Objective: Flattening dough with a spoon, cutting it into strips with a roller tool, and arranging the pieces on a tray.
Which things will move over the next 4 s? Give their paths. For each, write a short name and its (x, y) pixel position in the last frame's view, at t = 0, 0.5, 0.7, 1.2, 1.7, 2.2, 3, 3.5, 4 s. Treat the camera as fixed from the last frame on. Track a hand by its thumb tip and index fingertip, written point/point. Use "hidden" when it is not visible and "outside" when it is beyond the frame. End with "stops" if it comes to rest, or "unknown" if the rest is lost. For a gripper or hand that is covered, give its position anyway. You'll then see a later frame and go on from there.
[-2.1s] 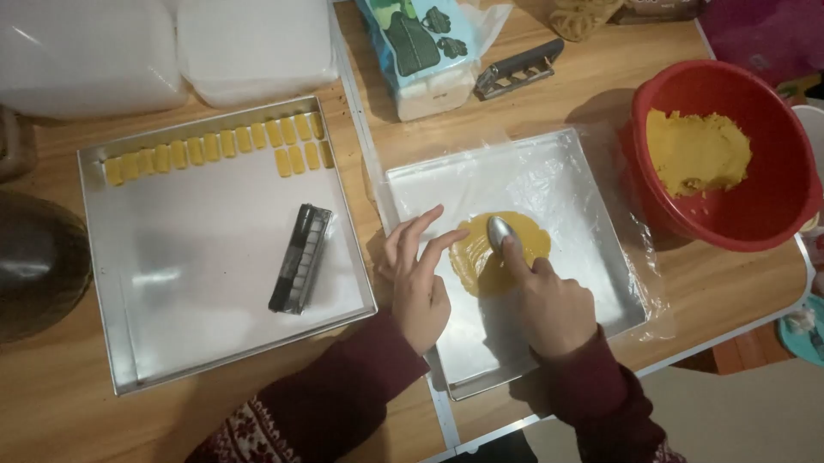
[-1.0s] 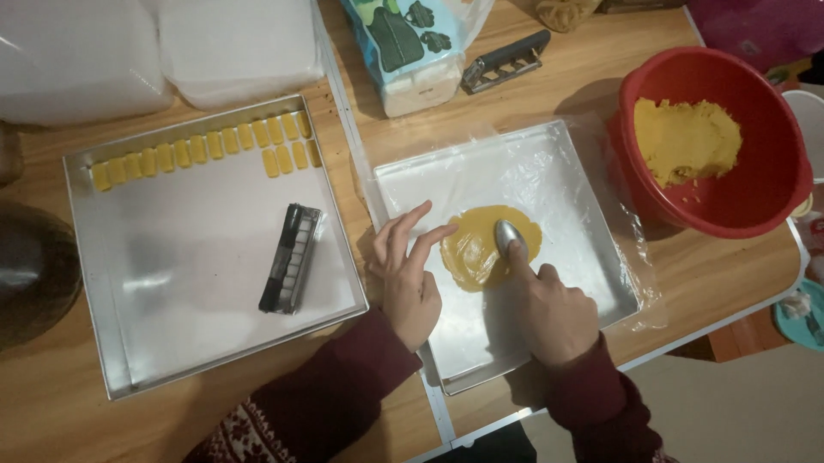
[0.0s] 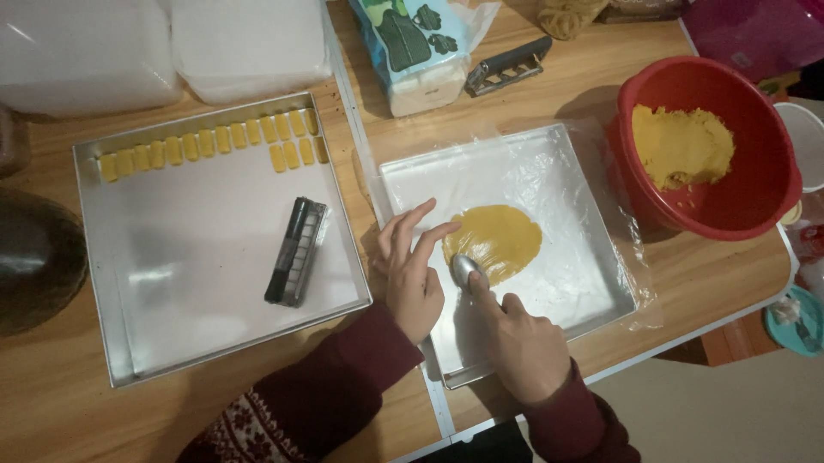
metal spoon: (463, 270) (513, 229) (499, 231) (475, 242) (462, 267) (522, 225) (471, 230) (455, 257) (511, 251)
right hand: (507, 321)/(478, 277) (546, 267)/(525, 244) (531, 264)/(509, 244) (502, 284)/(487, 255) (507, 307)/(477, 269) (555, 264)/(531, 237) (498, 274)/(484, 249) (486, 297)/(473, 266) (553, 290)/(526, 268)

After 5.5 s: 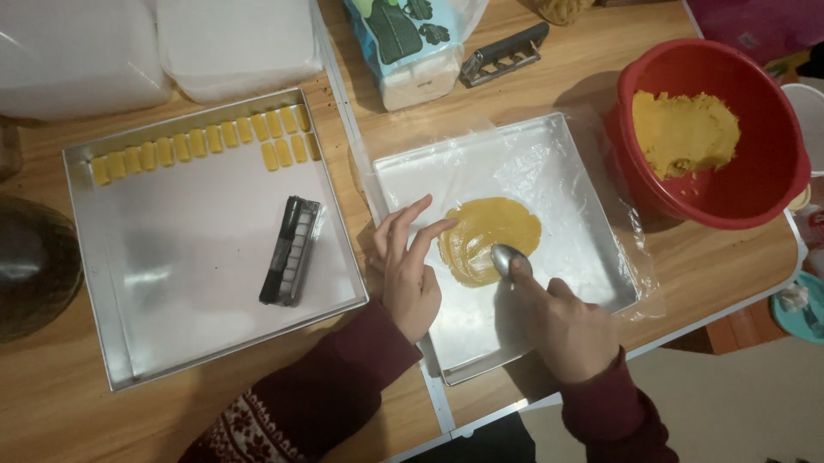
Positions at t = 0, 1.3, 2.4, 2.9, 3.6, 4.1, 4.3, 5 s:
metal spoon: (505, 260) (463, 285) (471, 250) (516, 243) (497, 254) (517, 240) (525, 233) (502, 237)
right hand: (542, 298)/(519, 259) (514, 323)/(476, 288) (499, 294)/(484, 260) (561, 280)/(528, 253) (521, 299)/(508, 260) (552, 292)/(529, 266) (558, 282)/(530, 246) (537, 280)/(510, 247)

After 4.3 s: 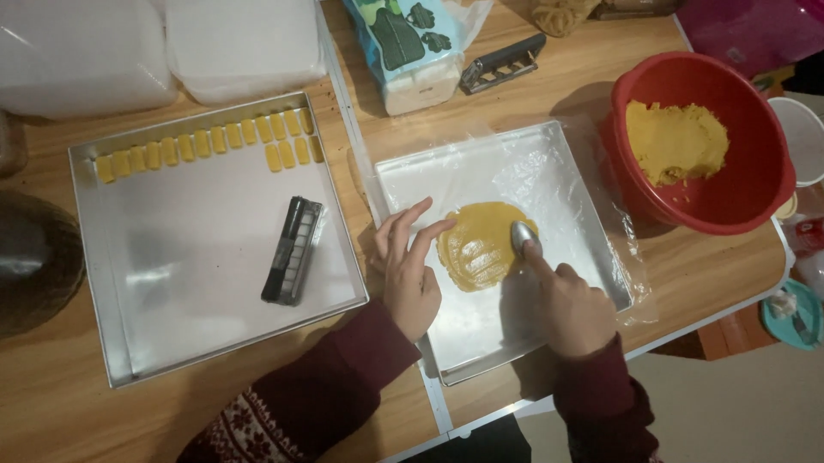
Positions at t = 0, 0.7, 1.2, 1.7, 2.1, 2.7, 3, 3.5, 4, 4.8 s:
metal spoon: (521, 237) (499, 240) (513, 219) (476, 220) (456, 240) (452, 270) (512, 233) (502, 228) (486, 234) (459, 262)
right hand: (553, 284)/(526, 249) (533, 282)/(507, 250) (545, 260)/(519, 235) (502, 264)/(489, 238) (478, 275)/(467, 251) (498, 306)/(466, 272) (548, 264)/(524, 247) (533, 269)/(512, 235) (508, 273)/(496, 247) (496, 302)/(473, 264)

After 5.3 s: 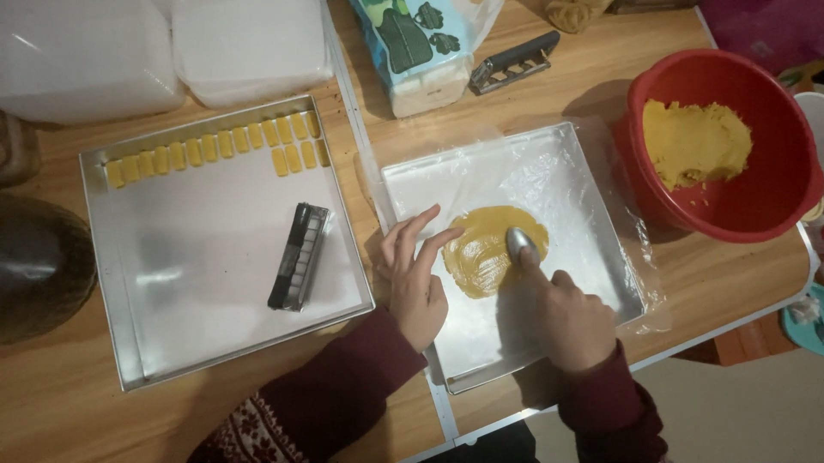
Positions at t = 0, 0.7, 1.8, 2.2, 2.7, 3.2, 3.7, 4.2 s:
metal spoon: (518, 244) (492, 261) (535, 254) (488, 263) (480, 283) (516, 221) (456, 255) (486, 244)
right hand: (534, 286)/(528, 247) (527, 304)/(505, 270) (569, 292)/(544, 256) (497, 307)/(502, 265) (529, 320)/(494, 284) (551, 271)/(523, 236) (482, 285)/(465, 261) (514, 287)/(494, 253)

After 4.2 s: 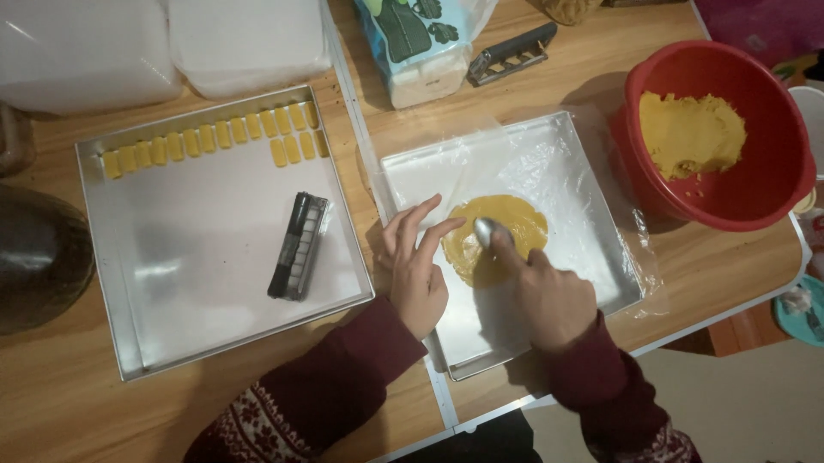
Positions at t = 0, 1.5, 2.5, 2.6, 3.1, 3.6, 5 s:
metal spoon: (487, 233) (470, 222) (468, 231) (459, 241) (523, 211) (465, 241) (519, 215)
right hand: (516, 275)/(495, 242) (497, 259)/(482, 238) (462, 262)/(456, 236) (482, 271)/(469, 249) (547, 256)/(533, 223) (484, 277)/(471, 247) (546, 255)/(531, 226)

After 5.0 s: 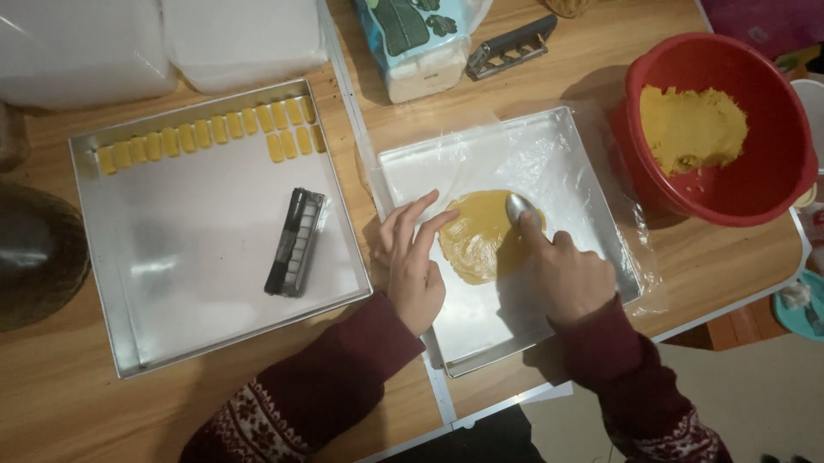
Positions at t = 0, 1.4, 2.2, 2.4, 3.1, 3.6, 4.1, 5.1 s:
metal spoon: (519, 210) (467, 253) (471, 248) (505, 218) (474, 261) (474, 276) (496, 250) (521, 212)
right hand: (546, 250)/(531, 221) (490, 291)/(479, 259) (493, 285)/(479, 251) (517, 264)/(509, 228) (505, 305)/(490, 276) (500, 306)/(490, 277) (523, 296)/(506, 259) (550, 253)/(531, 222)

